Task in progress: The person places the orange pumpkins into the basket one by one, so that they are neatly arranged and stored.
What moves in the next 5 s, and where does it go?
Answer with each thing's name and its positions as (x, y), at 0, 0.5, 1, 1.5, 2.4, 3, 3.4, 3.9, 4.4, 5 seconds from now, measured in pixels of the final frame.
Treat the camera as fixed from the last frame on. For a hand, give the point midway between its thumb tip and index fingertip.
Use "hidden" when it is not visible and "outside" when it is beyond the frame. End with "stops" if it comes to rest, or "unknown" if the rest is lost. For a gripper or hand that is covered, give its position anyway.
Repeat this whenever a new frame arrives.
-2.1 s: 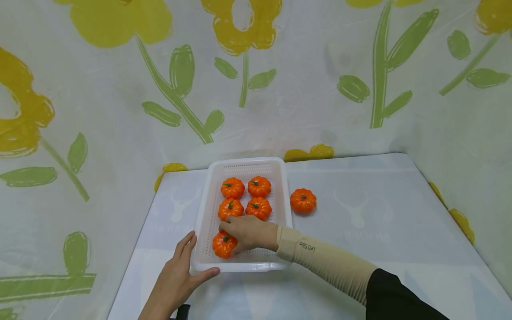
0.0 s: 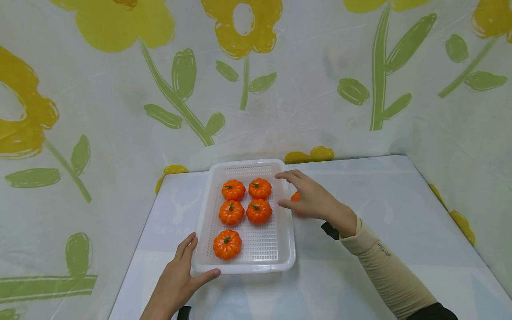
small orange pumpkin: (299, 201) (299, 201) (299, 201) (304, 202) (305, 178) (282, 190) (273, 201) (263, 218) (262, 235) (265, 240)
right hand: (276, 191) (304, 194) (304, 200) (303, 202) (305, 179) (282, 192) (272, 201) (261, 221) (260, 237) (262, 243)

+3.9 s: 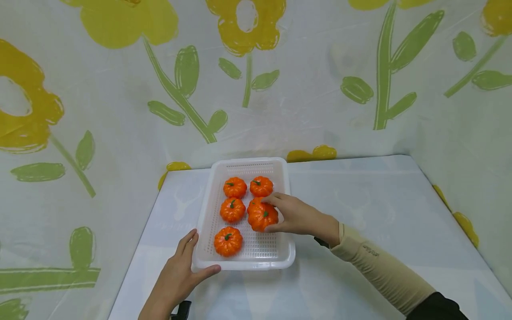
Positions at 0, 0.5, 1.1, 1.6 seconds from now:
small orange pumpkin: (263, 216) (263, 233) (265, 238) (266, 238)
right hand: (262, 219) (260, 235) (262, 240) (264, 225)

